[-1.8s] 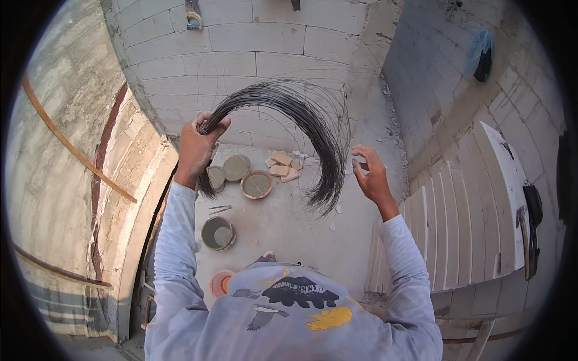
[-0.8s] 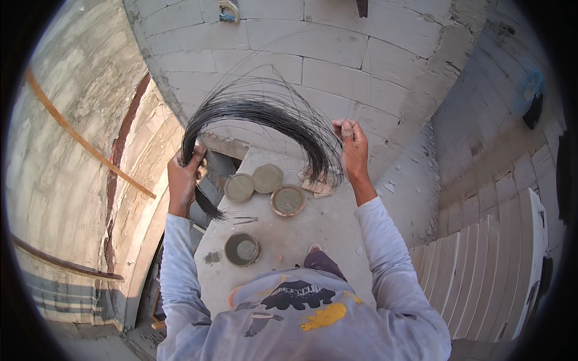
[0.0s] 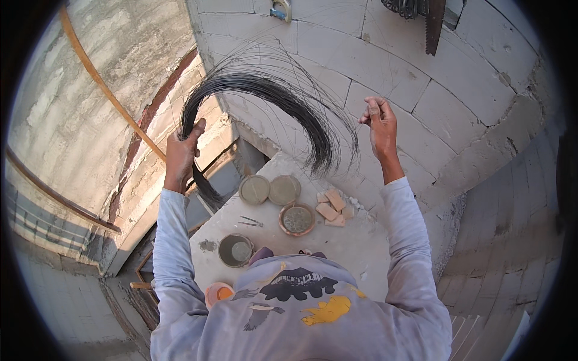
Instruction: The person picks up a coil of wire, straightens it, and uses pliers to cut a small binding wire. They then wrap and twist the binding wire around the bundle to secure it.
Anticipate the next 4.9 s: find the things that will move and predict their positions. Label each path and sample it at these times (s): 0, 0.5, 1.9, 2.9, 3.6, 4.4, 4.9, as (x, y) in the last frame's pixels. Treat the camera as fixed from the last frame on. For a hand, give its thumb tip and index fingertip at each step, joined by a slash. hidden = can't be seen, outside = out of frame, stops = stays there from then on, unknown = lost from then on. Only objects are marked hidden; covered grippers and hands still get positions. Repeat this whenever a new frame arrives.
bundle of dark wire: (246, 84) (220, 79) (227, 91) (201, 41) (194, 39) (214, 111) (224, 144)
left hand: (205, 120)/(201, 131) (192, 121)/(191, 131) (193, 124)/(188, 137) (190, 93)/(189, 101) (191, 101)/(181, 92) (210, 148)/(203, 133) (223, 164)/(221, 160)
right hand: (372, 101)/(365, 101) (338, 74)/(331, 75) (348, 60)/(339, 62) (258, 142)/(265, 114) (226, 170)/(232, 148) (218, 134)/(218, 127) (222, 150)/(218, 143)

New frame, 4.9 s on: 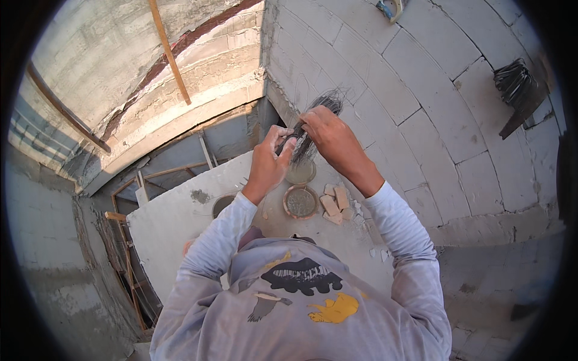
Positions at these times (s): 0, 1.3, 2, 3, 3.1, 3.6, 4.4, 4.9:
bundle of dark wire: (307, 122) (277, 232) (173, 242) (109, 197) (115, 189) (160, 153) (172, 154) (174, 151)
metal cutting pliers: (253, 187) (253, 187) (253, 187) (253, 187) (253, 187) (253, 187) (269, 187) (183, 179)
left hand: (294, 142)/(290, 135) (266, 241)/(267, 240) (167, 256)/(175, 260) (107, 205)/(114, 212) (111, 200)/(117, 209) (150, 166)/(158, 172) (168, 165)/(174, 164) (165, 163)/(174, 163)
right hand: (306, 129)/(305, 119) (277, 243)/(278, 239) (171, 261)/(174, 259) (106, 209)/(110, 209) (109, 201)/(113, 200) (233, 187)/(231, 187) (261, 191)/(265, 188) (189, 183)/(189, 180)

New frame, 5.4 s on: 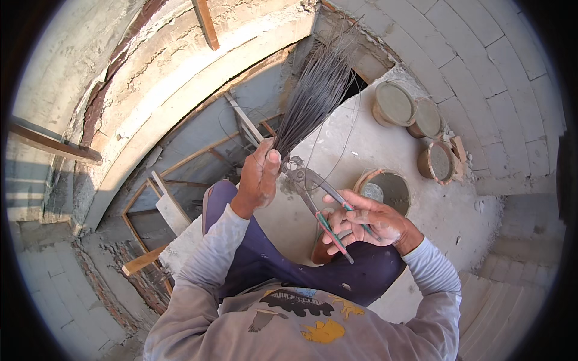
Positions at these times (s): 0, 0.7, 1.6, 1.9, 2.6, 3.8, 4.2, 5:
bundle of dark wire: (303, 113) (292, 111) (261, 104) (246, 104) (229, 116) (236, 129) (242, 127) (240, 125)
metal cutting pliers: (320, 197) (323, 166) (321, 125) (296, 145) (281, 143) (284, 149) (275, 130) (279, 190)
left hand: (275, 151)/(285, 137) (273, 140)/(291, 138) (237, 133)/(267, 134) (233, 129)/(257, 128) (228, 137)/(246, 130) (260, 172)/(253, 137) (250, 175)/(252, 141) (237, 184)/(250, 149)
right hand: (348, 210)/(323, 197) (354, 185)/(334, 166) (290, 153)/(314, 137) (273, 171)/(293, 155) (268, 155)/(284, 148) (267, 159)/(283, 149) (277, 149)/(283, 140) (299, 195)/(280, 186)

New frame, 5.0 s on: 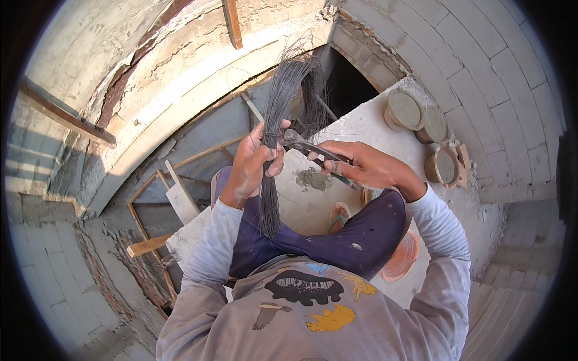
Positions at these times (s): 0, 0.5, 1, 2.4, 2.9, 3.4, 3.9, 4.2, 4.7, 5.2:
bundle of dark wire: (280, 101) (282, 101) (291, 98) (334, 111) (376, 125) (403, 133) (387, 127) (381, 128) (368, 123) (360, 121)
metal cutting pliers: (316, 153) (326, 143) (324, 164) (342, 277) stops
left hand: (272, 152)/(285, 124) (280, 126)/(289, 129) (280, 128)/(294, 133) (319, 140)/(329, 136) (356, 148)/(356, 146) (382, 152)/(387, 157) (369, 140)/(375, 148) (361, 140)/(368, 149) (351, 139)/(360, 147) (346, 138)/(355, 148)
right hand: (328, 165)/(311, 157) (338, 152)/(340, 137) (341, 184)/(345, 174) (336, 157)/(328, 175) (352, 167)/(353, 162) (391, 190)/(401, 186) (385, 174)/(387, 165) (365, 173)/(362, 171) (355, 167)/(349, 172) (355, 165)/(363, 160)

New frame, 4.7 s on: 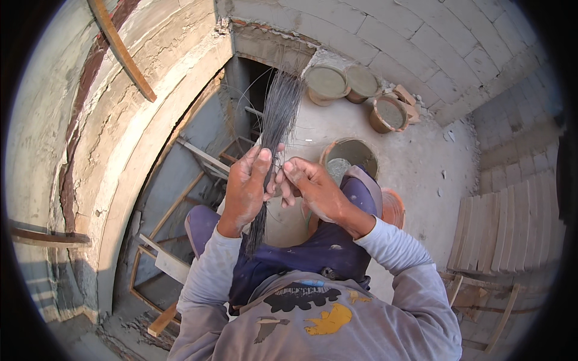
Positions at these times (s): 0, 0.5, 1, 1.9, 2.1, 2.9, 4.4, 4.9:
bundle of dark wire: (275, 122) (268, 125) (260, 126) (260, 131) (264, 130) (259, 132) (254, 133) (248, 134)
left hand: (264, 147)/(281, 147) (259, 148)/(277, 151) (251, 150)/(269, 148) (248, 153)/(267, 164) (250, 153)/(267, 166) (252, 153)/(263, 166) (246, 153)/(257, 170) (238, 153)/(255, 168)
right hand: (284, 169)/(283, 175) (284, 168)/(287, 160) (283, 168)/(278, 165) (278, 158)/(274, 169) (281, 151)/(279, 172) (287, 157)/(283, 155) (282, 192)/(280, 186) (287, 164)/(285, 166)

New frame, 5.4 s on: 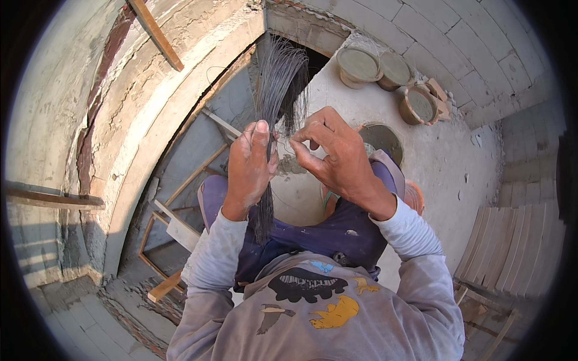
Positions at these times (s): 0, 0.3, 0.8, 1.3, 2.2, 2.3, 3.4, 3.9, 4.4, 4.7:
bundle of dark wire: (270, 99) (269, 103) (277, 101) (268, 104) (272, 111) (272, 111) (266, 110) (276, 111) stops
left hand: (260, 120)/(275, 137) (258, 123)/(275, 142) (262, 122)/(281, 142) (247, 115)/(273, 138) (254, 138)/(282, 124) (254, 139)/(281, 123) (247, 137)/(273, 122) (255, 136)/(280, 135) (277, 140)/(267, 116) (285, 143)/(274, 126)
right hand: (299, 145)/(302, 138) (297, 133)/(295, 132) (304, 115)/(305, 113) (291, 128)/(285, 123) (291, 127)/(287, 128) (291, 129)/(286, 130) (273, 145)/(272, 136) (283, 140)/(285, 135) (288, 134)/(291, 129) (290, 139)/(293, 133)

